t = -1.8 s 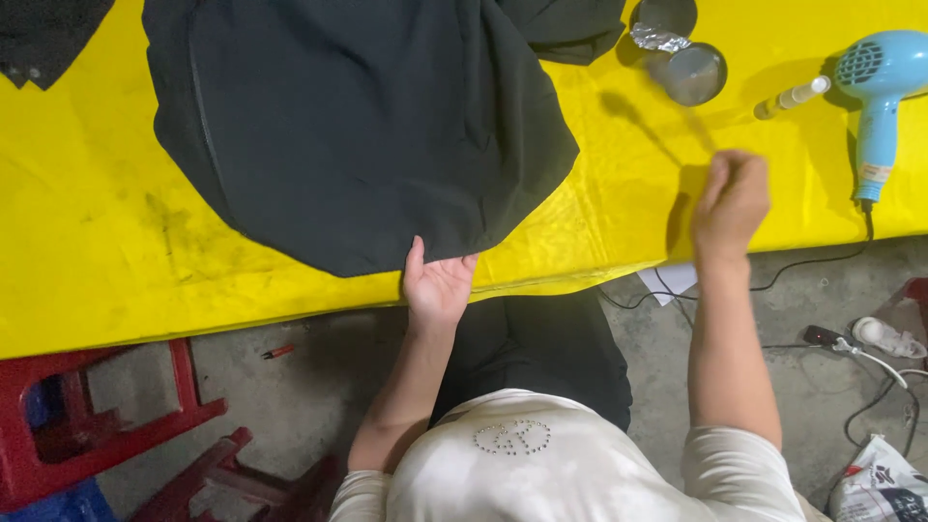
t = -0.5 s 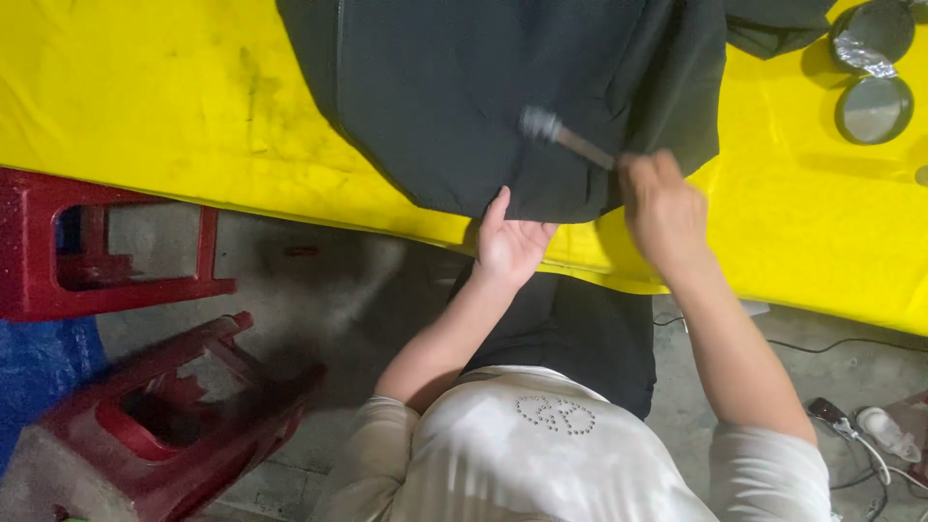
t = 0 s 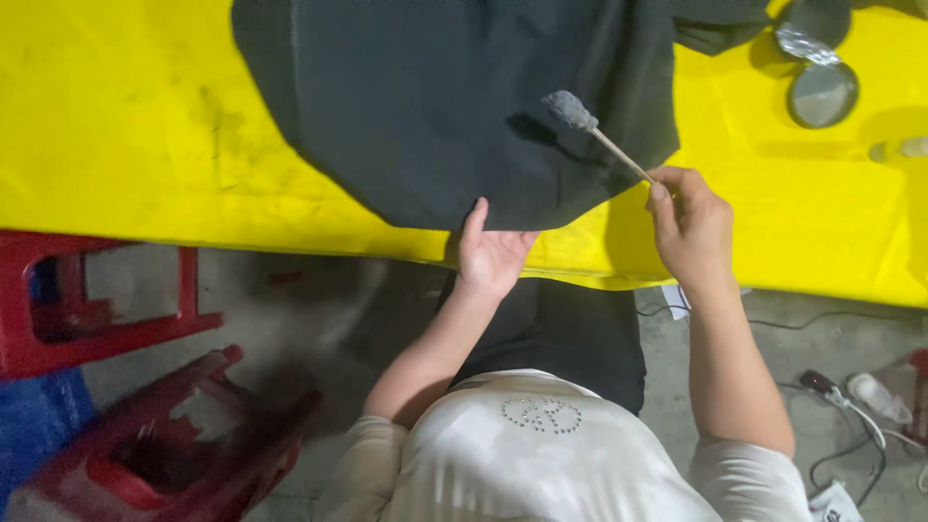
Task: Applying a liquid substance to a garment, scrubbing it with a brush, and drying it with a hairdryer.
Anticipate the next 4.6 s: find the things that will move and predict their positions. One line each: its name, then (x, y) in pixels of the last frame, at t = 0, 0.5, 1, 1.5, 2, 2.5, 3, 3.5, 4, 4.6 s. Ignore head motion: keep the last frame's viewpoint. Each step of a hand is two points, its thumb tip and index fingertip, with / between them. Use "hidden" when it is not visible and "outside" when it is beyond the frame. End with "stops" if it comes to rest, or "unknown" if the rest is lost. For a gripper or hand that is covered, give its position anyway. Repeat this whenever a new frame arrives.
wooden stick brush with gray padded tip: (610, 145) (616, 112) (569, 94) (587, 169) (637, 135) (765, 112) (760, 149) stops
small clear spray bottle with white top: (905, 149) (905, 149) (905, 149) (905, 149) (905, 149) (905, 149) (905, 149) (757, 148) (684, 181) (532, 76)
large dark gray garment: (464, 94) (463, 92) (467, 89) (462, 88) (470, 77) (479, 62) (484, 52) (479, 56) (465, 86) (462, 100)
left hand: (481, 195)/(512, 181) (488, 197)/(524, 182) (488, 197)/(520, 183) (477, 200)/(510, 184) (486, 200)/(517, 184) (498, 201)/(530, 180) (503, 204)/(537, 199) (500, 202)/(538, 191) (487, 208)/(517, 187) (483, 206)/(512, 213)
right hand: (652, 188)/(644, 180) (650, 154)/(643, 161) (608, 121)/(601, 132) (631, 187)/(629, 196) (660, 169)/(655, 169) (770, 168)/(767, 169) outside (783, 160)/(869, 88) (628, 196)/(677, 188) (530, 97)/(515, 59)

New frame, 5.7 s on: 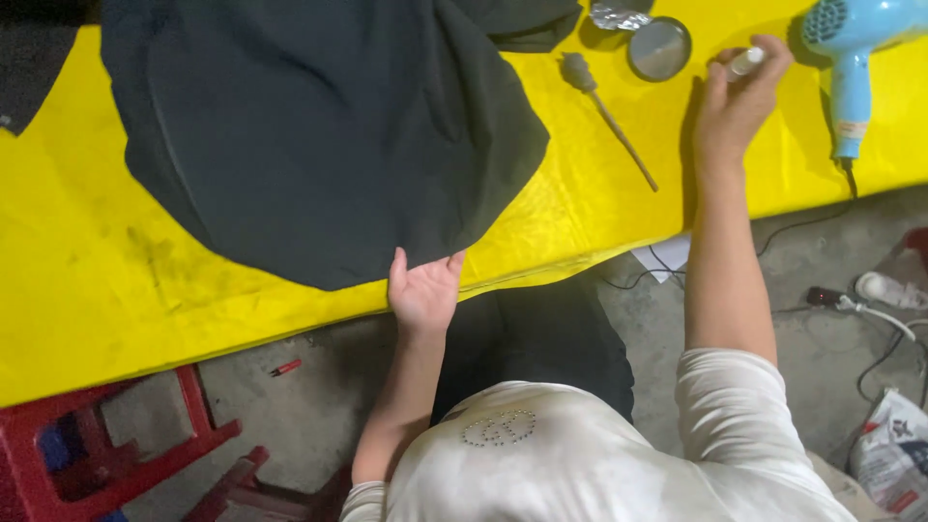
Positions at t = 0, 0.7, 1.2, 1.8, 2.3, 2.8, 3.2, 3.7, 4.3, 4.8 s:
light blue hair dryer: (856, 41) (862, 31) (749, 71) (554, 141) (379, 142) (400, 153) (377, 111) (483, 98) (868, 44) (850, 41)
large dark gray garment: (331, 133) (327, 126) (324, 148) (324, 168) (320, 169) (318, 165) (311, 166) (323, 149) (326, 133) (327, 129)
left hand: (401, 246)/(438, 229) (401, 244)/(437, 228) (380, 245)/(405, 218) (367, 241)/(396, 215) (369, 240)/(400, 215) (369, 240)/(398, 217) (367, 238)/(392, 210) (373, 236)/(398, 210) (389, 229)/(419, 207) (391, 228)/(417, 210)
right hand: (725, 64)/(750, 47) (808, 78)/(875, 59) unknown

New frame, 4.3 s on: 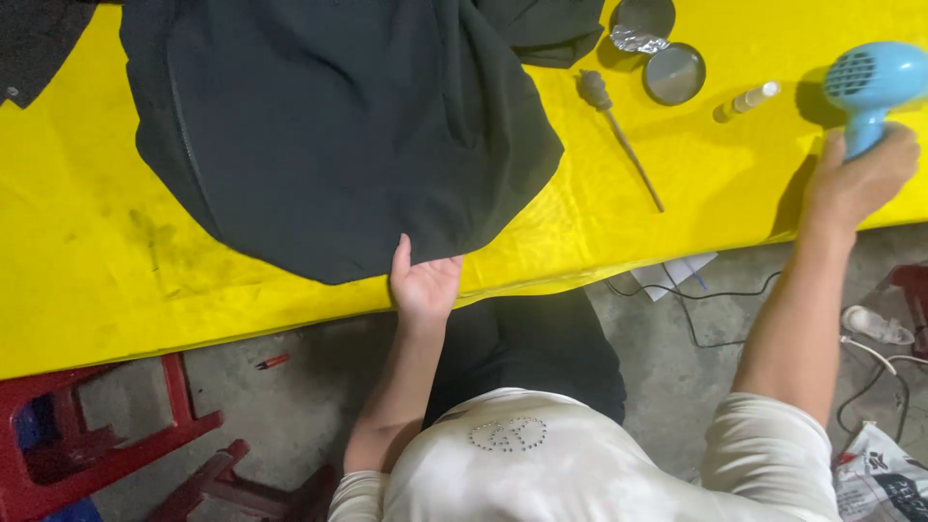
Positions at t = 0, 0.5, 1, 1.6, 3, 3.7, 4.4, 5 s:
wooden stick brush with gray padded tip: (621, 139) (621, 139) (620, 131) (687, 43) (414, 242) (460, 210) (387, 172) (436, 144)
large dark gray garment: (348, 130) (349, 126) (346, 121) (344, 117) (355, 160) (346, 163) (351, 161) (350, 172)
left hand: (403, 230)/(433, 211) (405, 230)/(431, 213) (406, 232)/(428, 210) (406, 227)/(433, 206) (374, 249)/(398, 225) (366, 248)/(393, 223) (378, 255)/(401, 231) (369, 246)/(393, 227)
right hand: (841, 132)/(878, 138) (781, 143)/(840, 126) (654, 158)/(658, 158) (707, 106)/(705, 77) (475, 241)/(462, 236) (519, 225)/(508, 217) (447, 170)/(435, 170) (492, 160)/(484, 160)

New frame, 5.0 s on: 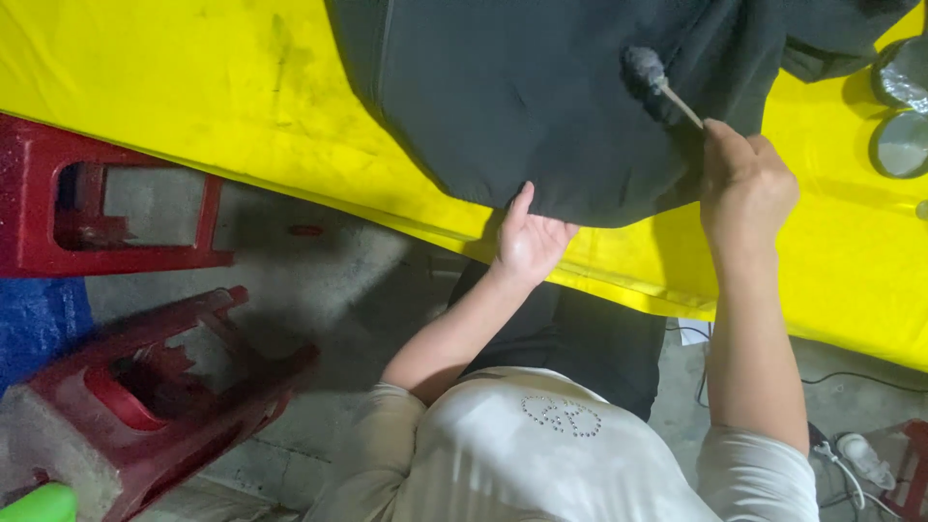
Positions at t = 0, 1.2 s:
wooden stick brush with gray padded tip: (679, 101) (600, 218)
right hand: (701, 146)/(693, 142) (643, 242)/(634, 236)

